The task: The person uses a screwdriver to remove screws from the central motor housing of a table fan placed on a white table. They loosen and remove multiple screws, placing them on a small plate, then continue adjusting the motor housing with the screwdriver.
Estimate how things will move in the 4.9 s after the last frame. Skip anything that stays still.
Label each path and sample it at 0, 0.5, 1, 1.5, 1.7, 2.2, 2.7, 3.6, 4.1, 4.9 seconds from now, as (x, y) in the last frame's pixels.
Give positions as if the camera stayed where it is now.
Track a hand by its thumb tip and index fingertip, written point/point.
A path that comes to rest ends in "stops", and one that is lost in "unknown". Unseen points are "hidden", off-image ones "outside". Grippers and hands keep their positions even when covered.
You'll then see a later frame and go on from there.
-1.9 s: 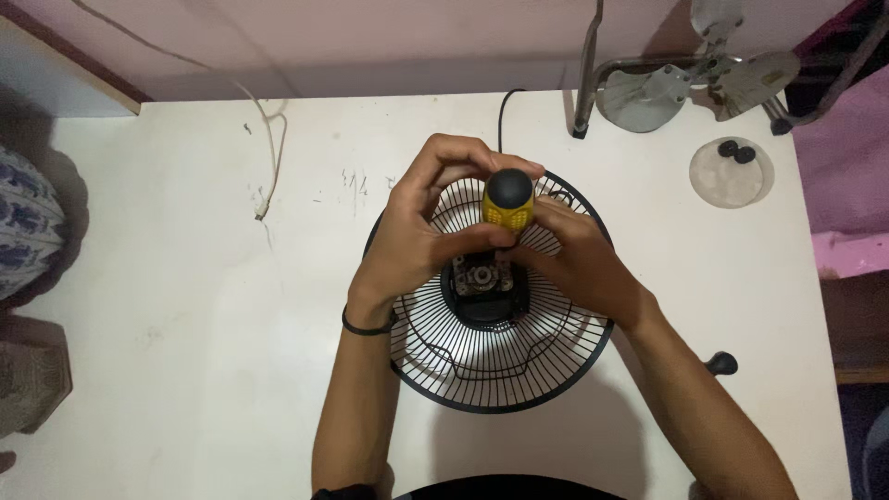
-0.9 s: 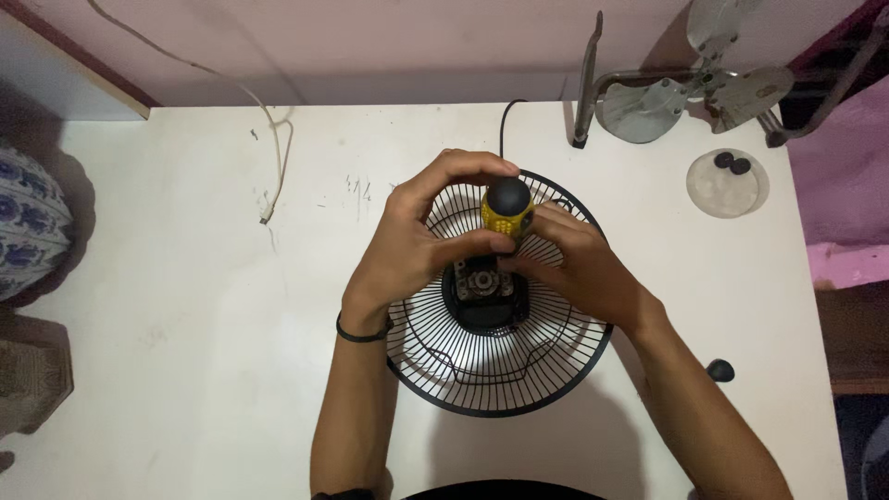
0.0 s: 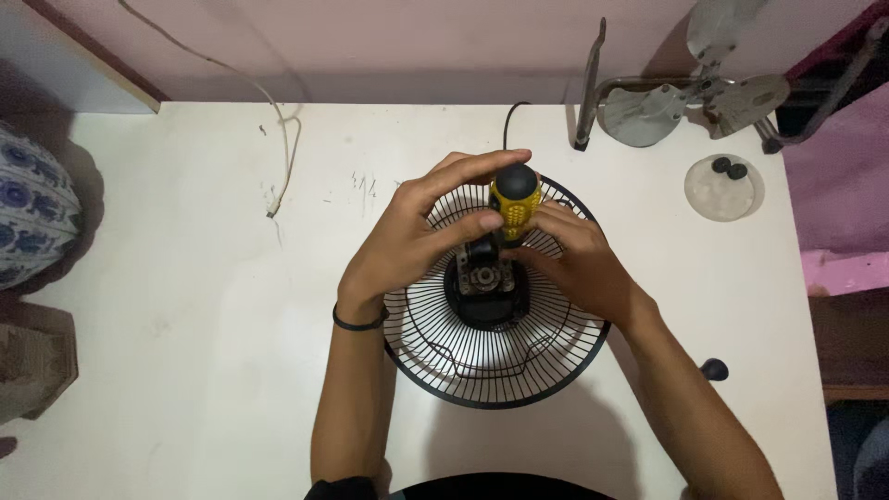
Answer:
left hand: (500, 228)/(516, 164) (515, 248)/(519, 179) (511, 237)/(528, 173) (517, 249)/(521, 177) (512, 240)/(523, 171) (511, 241)/(518, 163) (519, 249)/(528, 170) (519, 248)/(525, 166) (514, 243)/(514, 167) (495, 275)/(500, 219)

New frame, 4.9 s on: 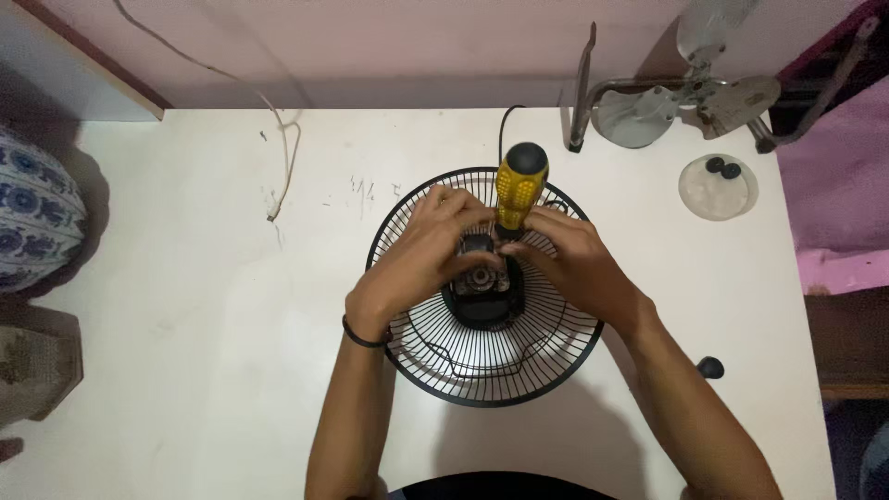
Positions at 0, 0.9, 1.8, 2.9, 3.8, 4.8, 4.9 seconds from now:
yellow and black screwdriver: (515, 203) (525, 195) (539, 190) (693, 206) (641, 308) stops
long dark screw: hidden hidden hidden (595, 320) (618, 332) (712, 294) (725, 285)
left hand: (494, 274)/(499, 218) (503, 268)/(503, 252) (499, 265)/(500, 253) (588, 313)/(594, 305) (614, 315)/(619, 312) (735, 269)/(735, 268) (747, 267)/(749, 261)
right hand: (505, 257)/(503, 229) (508, 248)/(502, 226) (517, 241)/(509, 223) (656, 280)/(650, 256) (637, 361)/(646, 359) (732, 303)/(716, 289) (730, 300)/(719, 285)

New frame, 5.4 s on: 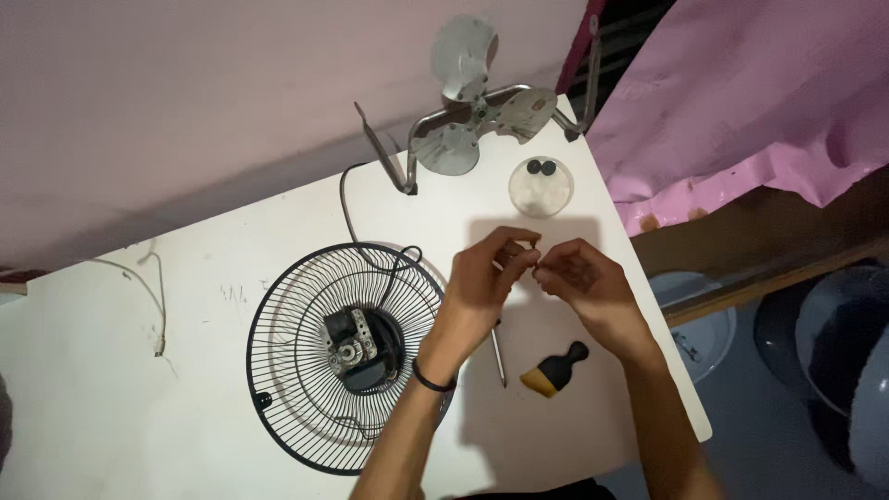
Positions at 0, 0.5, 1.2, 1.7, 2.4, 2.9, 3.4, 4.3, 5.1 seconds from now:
yellow and black screwdriver: (496, 331) (496, 331) (496, 331) (496, 331) (496, 331) (496, 331) (496, 331) (492, 311) (509, 279)
long dark screw: (535, 258) (541, 218) (562, 183) (573, 189) hidden hidden (563, 182) stops
left hand: (532, 256)/(534, 239) (543, 214)/(538, 215) (565, 182)/(555, 182) (580, 184)/(568, 183) (576, 179)/(576, 179) (582, 180)/(587, 176) (584, 193)/(588, 182) (478, 280)/(490, 254) (314, 333)/(320, 315)
right hand: (542, 278)/(544, 263) (547, 240)/(551, 229) (557, 226)/(589, 173) (565, 224)/(588, 170) (567, 218)/(590, 168) (568, 214)/(595, 163) (571, 215)/(601, 162) (482, 284)/(498, 248) (490, 251)/(509, 208)

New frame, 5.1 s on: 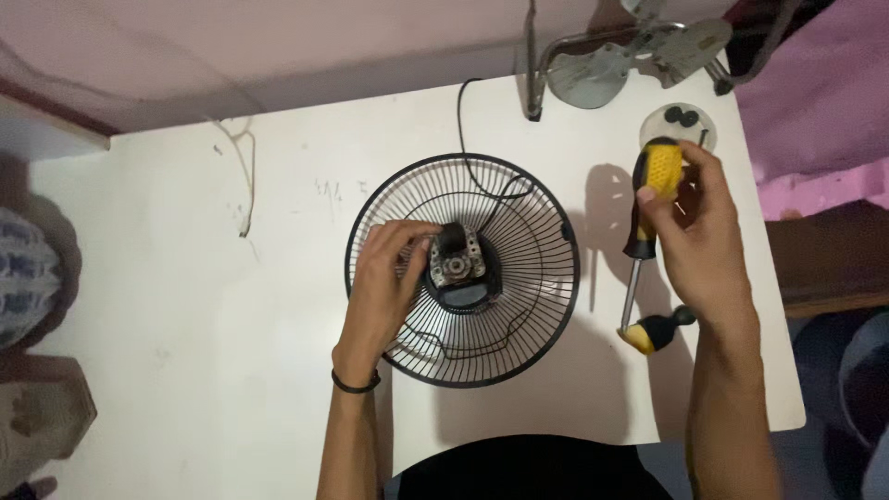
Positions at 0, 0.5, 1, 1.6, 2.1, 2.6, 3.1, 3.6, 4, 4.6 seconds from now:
yellow and black screwdriver: (643, 233) (501, 200) (447, 193) (445, 186) (445, 186) (436, 215) (427, 217) (434, 223) (431, 223) (432, 210)
left hand: (430, 247)/(438, 230) (429, 260)/(429, 243) (430, 255)/(435, 245) (434, 253)/(437, 242) (436, 256)/(438, 244) (434, 260)/(438, 248) (427, 257)/(432, 247) (428, 256)/(436, 242) (428, 255)/(438, 240) (379, 267)/(360, 252)
right hand: (643, 193)/(676, 148) (506, 183)/(525, 114) (443, 189)/(455, 124) (440, 191)/(448, 126) (438, 199)/(446, 130) (441, 241)/(419, 175) (435, 247)/(406, 184) (432, 266)/(407, 185) (425, 259)/(417, 194) (423, 248)/(422, 183)

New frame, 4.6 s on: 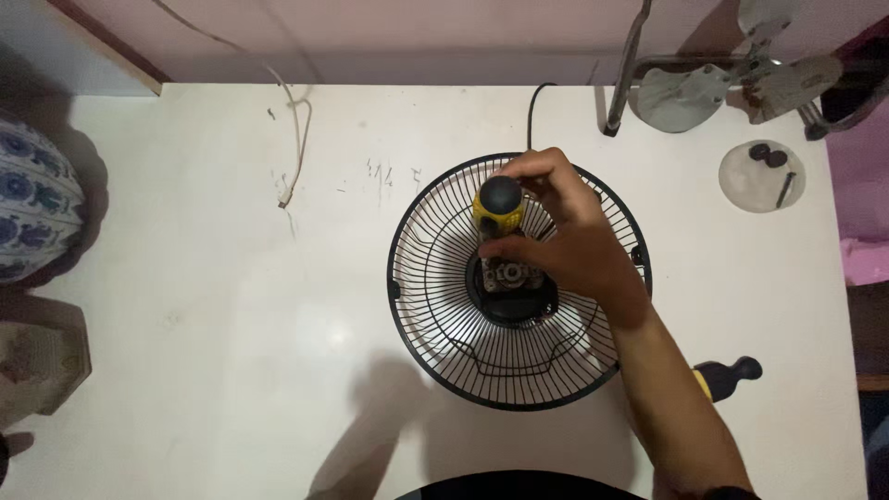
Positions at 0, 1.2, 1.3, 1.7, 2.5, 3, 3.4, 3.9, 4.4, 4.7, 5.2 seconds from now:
yellow and black screwdriver: (497, 215) (489, 220) (488, 219) (495, 217) (490, 224) (486, 226) stops
left hand: (433, 265)/(415, 245) (384, 258)/(351, 231) (417, 222)/(402, 190) (477, 257)/(486, 243) (471, 266)/(481, 253) (471, 265)/(485, 253) (471, 267)/(482, 259) (471, 267)/(483, 257) stops
right hand: (481, 253)/(498, 184) (473, 249)/(489, 183) (473, 252)/(489, 185) (480, 252)/(497, 187) (479, 265)/(490, 202) (476, 261)/(486, 211) (481, 261)/(481, 220) (483, 264)/(480, 227) (481, 267)/(482, 215) (480, 274)/(485, 224) (481, 267)/(484, 226)

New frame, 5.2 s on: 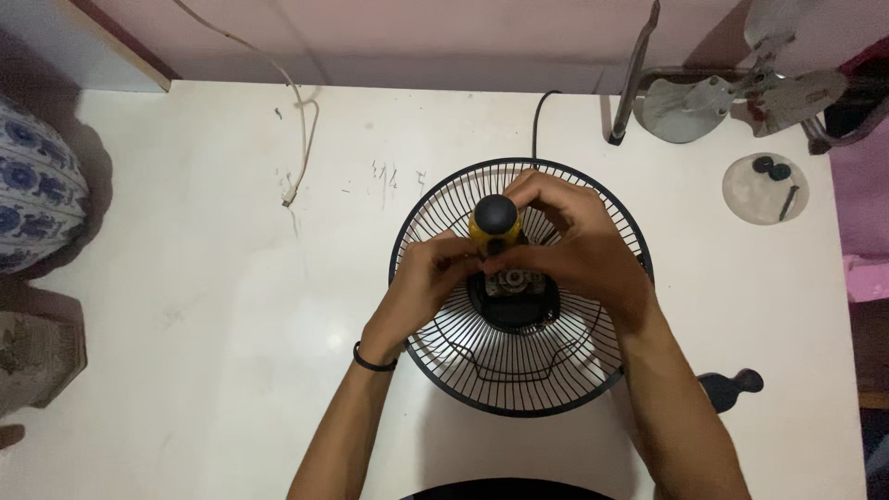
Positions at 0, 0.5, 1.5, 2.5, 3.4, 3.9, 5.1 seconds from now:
right hand: (489, 269)/(494, 227) (494, 271)/(477, 229) (495, 262)/(477, 218) (485, 269)/(485, 217) (486, 267)/(482, 203) stops

